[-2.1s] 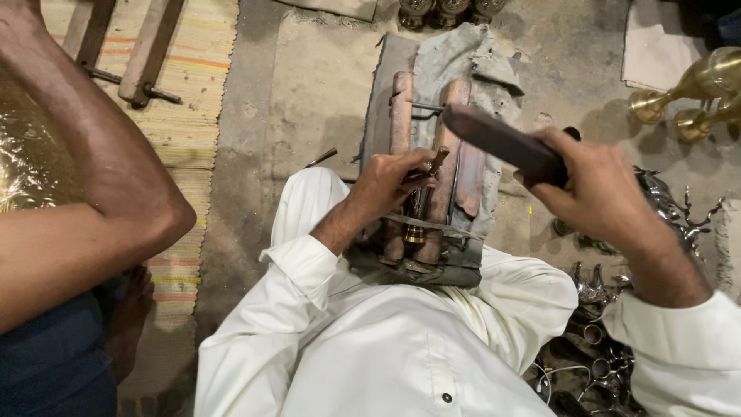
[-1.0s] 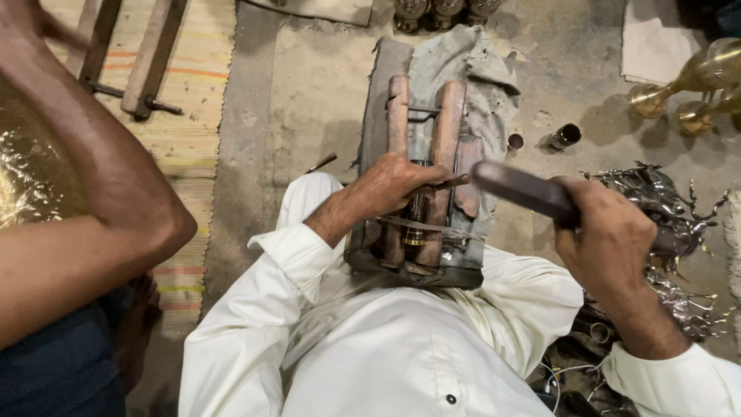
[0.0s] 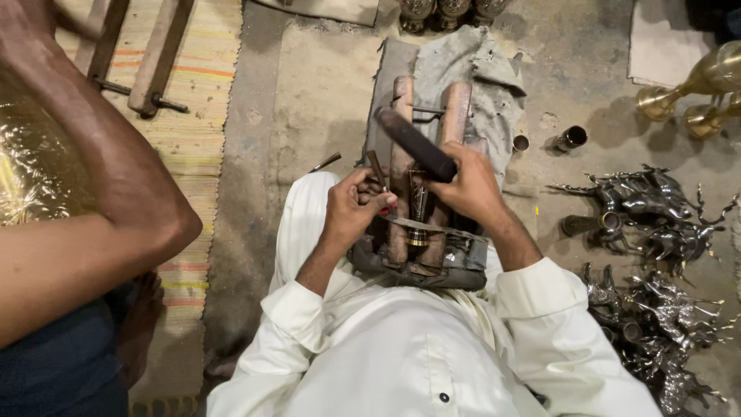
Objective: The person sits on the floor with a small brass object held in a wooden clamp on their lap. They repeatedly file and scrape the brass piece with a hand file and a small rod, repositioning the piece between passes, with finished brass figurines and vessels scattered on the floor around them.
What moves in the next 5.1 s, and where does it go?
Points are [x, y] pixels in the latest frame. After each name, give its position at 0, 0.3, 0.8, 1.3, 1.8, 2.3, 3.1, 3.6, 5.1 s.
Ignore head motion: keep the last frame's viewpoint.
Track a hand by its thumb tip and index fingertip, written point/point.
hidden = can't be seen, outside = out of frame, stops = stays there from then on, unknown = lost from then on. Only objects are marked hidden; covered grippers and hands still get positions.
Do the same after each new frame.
dark flat wooden striking stick: [440, 166] [475, 172] [541, 235] [555, 233] [568, 172] [547, 137] [543, 144] [591, 171] [548, 132]
small metal chisel: [377, 173] [416, 163] [446, 181] [455, 188] [431, 172] [418, 170] [415, 172] [447, 176] [417, 169]
left hand: [394, 196]/[386, 179] [420, 189]/[417, 166] [434, 194]/[445, 174] [438, 196]/[459, 181] [429, 187]/[429, 162] [427, 186]/[418, 171] [424, 182]/[423, 165] [430, 191]/[443, 167] [424, 188]/[418, 172]
right hand: [418, 181]/[428, 158] [448, 192]/[456, 171] [516, 236]/[540, 213] [550, 242]/[556, 208] [548, 176]/[567, 146] [533, 139]/[514, 113] [539, 153]/[529, 127] [591, 190]/[577, 146] [544, 133]/[521, 112]

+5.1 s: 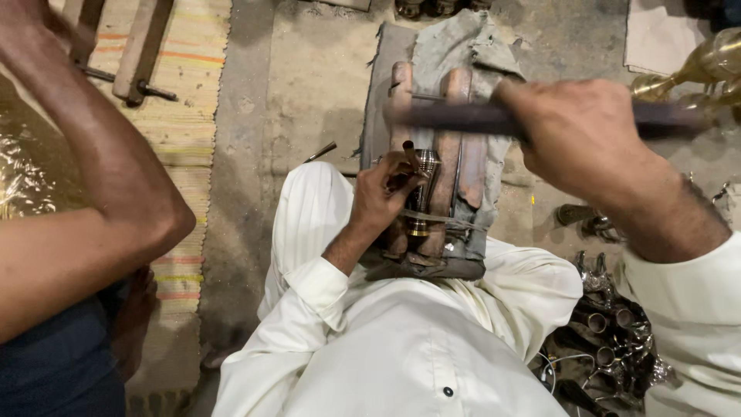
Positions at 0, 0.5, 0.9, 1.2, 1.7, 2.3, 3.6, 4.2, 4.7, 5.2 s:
dark flat wooden striking stick: [544, 120] [544, 118] [541, 133] [572, 151] [570, 196] [569, 212] [559, 167] [558, 199] [560, 208] [552, 175]
small metal chisel: [412, 159] [406, 160] [419, 164] [428, 173] [446, 173] [442, 177] [426, 177] [457, 176] [448, 176] [428, 180]
left hand: [419, 178]/[413, 161] [422, 180]/[409, 168] [425, 181]/[416, 165] [427, 184]/[429, 162] [432, 186]/[446, 165] [420, 189]/[443, 170] [424, 188]/[423, 168] [426, 183]/[451, 168] [435, 192]/[447, 170] [422, 193]/[424, 172]
right hand: [541, 121]/[518, 101] [528, 119]/[511, 103] [534, 132]/[526, 106] [564, 157]/[550, 127] [564, 211]/[563, 171] [563, 225]/[565, 190] [546, 176]/[546, 141] [555, 220]/[560, 184] [539, 219]/[556, 196] [551, 187]/[540, 158]

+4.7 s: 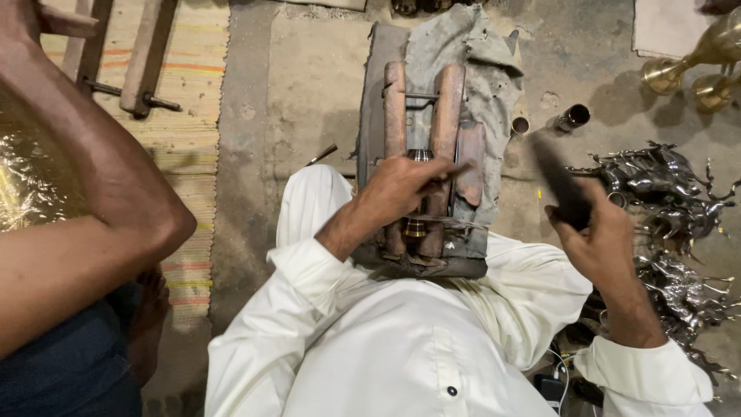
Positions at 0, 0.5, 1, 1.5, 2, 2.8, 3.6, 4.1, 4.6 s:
dark flat wooden striking stick: [571, 200] [560, 167] [555, 149] [475, 156] [450, 153] [568, 192] [595, 197] [573, 195] [482, 177]
small metal chisel: [453, 173] [432, 177] [426, 177] [357, 152] [375, 161] [453, 169] [455, 176] [453, 174] [375, 177]
left hand: [440, 189]/[451, 167] [427, 190]/[428, 169] [428, 188]/[421, 171] [383, 169]/[370, 152] [395, 183]/[387, 161] [429, 184]/[448, 162] [438, 186]/[454, 169] [437, 184]/[453, 165] [394, 196]/[386, 177]
right hand: [549, 213]/[566, 188] [559, 179]/[546, 150] [547, 166]/[535, 144] [450, 174]/[465, 146] [430, 172]/[436, 155] [558, 201]/[556, 158] [555, 212]/[578, 195] [558, 207]/[562, 174] [462, 197]/[471, 176]

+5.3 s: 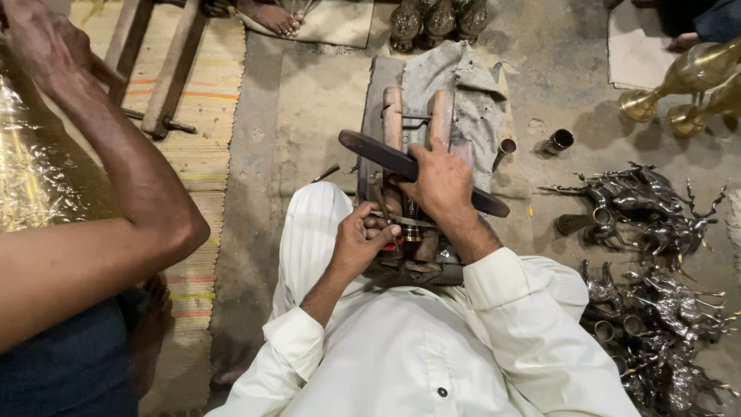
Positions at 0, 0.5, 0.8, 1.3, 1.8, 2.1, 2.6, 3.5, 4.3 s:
dark flat wooden striking stick: [420, 171] [494, 210] [499, 251] [531, 187] [544, 201] [546, 197] [540, 223] [431, 175] [520, 191]
small metal chisel: [380, 202] [383, 192] [407, 187] [423, 191] [437, 186] [445, 185] [456, 198] [369, 189] [400, 178]
left hand: [397, 228]/[391, 211] [397, 204]/[392, 187] [419, 201]/[407, 186] [419, 203]/[420, 181] [422, 196]/[432, 179] [430, 203]/[438, 182] [429, 205]/[452, 190] [387, 211]/[378, 191] [420, 187]/[406, 173]
right hand: [398, 186]/[412, 156] [475, 217]/[474, 202] [481, 260]/[484, 249] [532, 199]/[516, 163] [542, 213]/[539, 177] [541, 213]/[542, 183] [540, 238]/[542, 206] [411, 187]/[431, 161] [502, 210]/[507, 174]

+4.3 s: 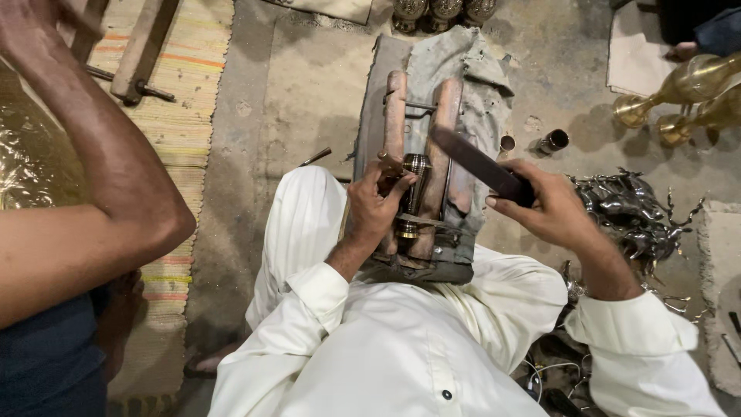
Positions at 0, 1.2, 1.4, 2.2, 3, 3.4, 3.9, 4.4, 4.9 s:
dark flat wooden striking stick: [509, 188] [551, 163] [538, 161] [546, 155] [553, 193] [541, 216] [549, 195] [542, 141] [512, 109]
small metal chisel: [391, 166] [423, 159] [397, 162] [420, 164] [445, 172] [447, 179] [428, 176] [408, 163] [390, 168]
left hand: [411, 177]/[398, 161] [424, 176]/[418, 155] [413, 177]/[401, 161] [424, 179]/[414, 162] [424, 185]/[439, 169] [425, 193]/[444, 171] [411, 187]/[430, 163] [407, 180]/[409, 163] [405, 179]/[396, 167]
right hand: [491, 205]/[498, 169] [549, 177]/[538, 140] [528, 177]/[518, 145] [539, 168]/[528, 129] [546, 208]/[548, 169] [542, 234]/[547, 199] [546, 205]/[549, 172] [527, 148]/[509, 125] [478, 108]/[462, 90]

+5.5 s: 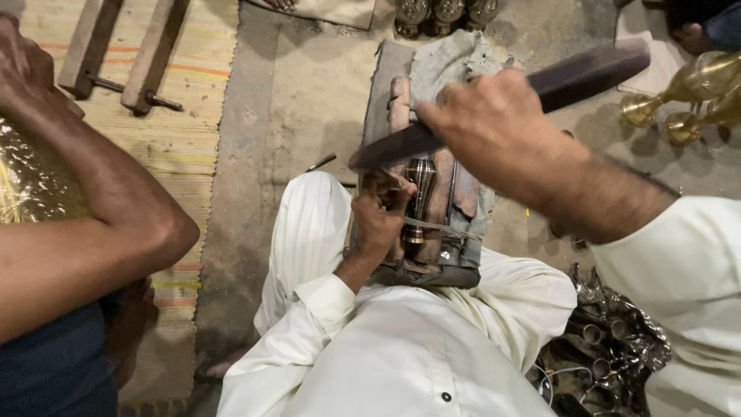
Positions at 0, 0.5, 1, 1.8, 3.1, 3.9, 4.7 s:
dark flat wooden striking stick: [498, 108] [520, 115] [524, 145] [566, 147] [541, 223] [587, 195] [536, 127]
small metal chisel: [388, 180] [394, 189] [400, 177] [416, 177] [465, 176] [449, 170] [409, 160]
left hand: [413, 188]/[401, 181] [415, 191]/[400, 187] [416, 179]/[402, 174] [427, 183]/[417, 166] [436, 184]/[457, 171] [433, 183]/[443, 166] [423, 176]/[411, 166]
right hand: [463, 133]/[447, 109] [479, 138]/[462, 121] [507, 151]/[502, 127] [541, 147]/[528, 127] [532, 242]/[545, 214] [557, 199]/[579, 187] [522, 135]/[506, 115]

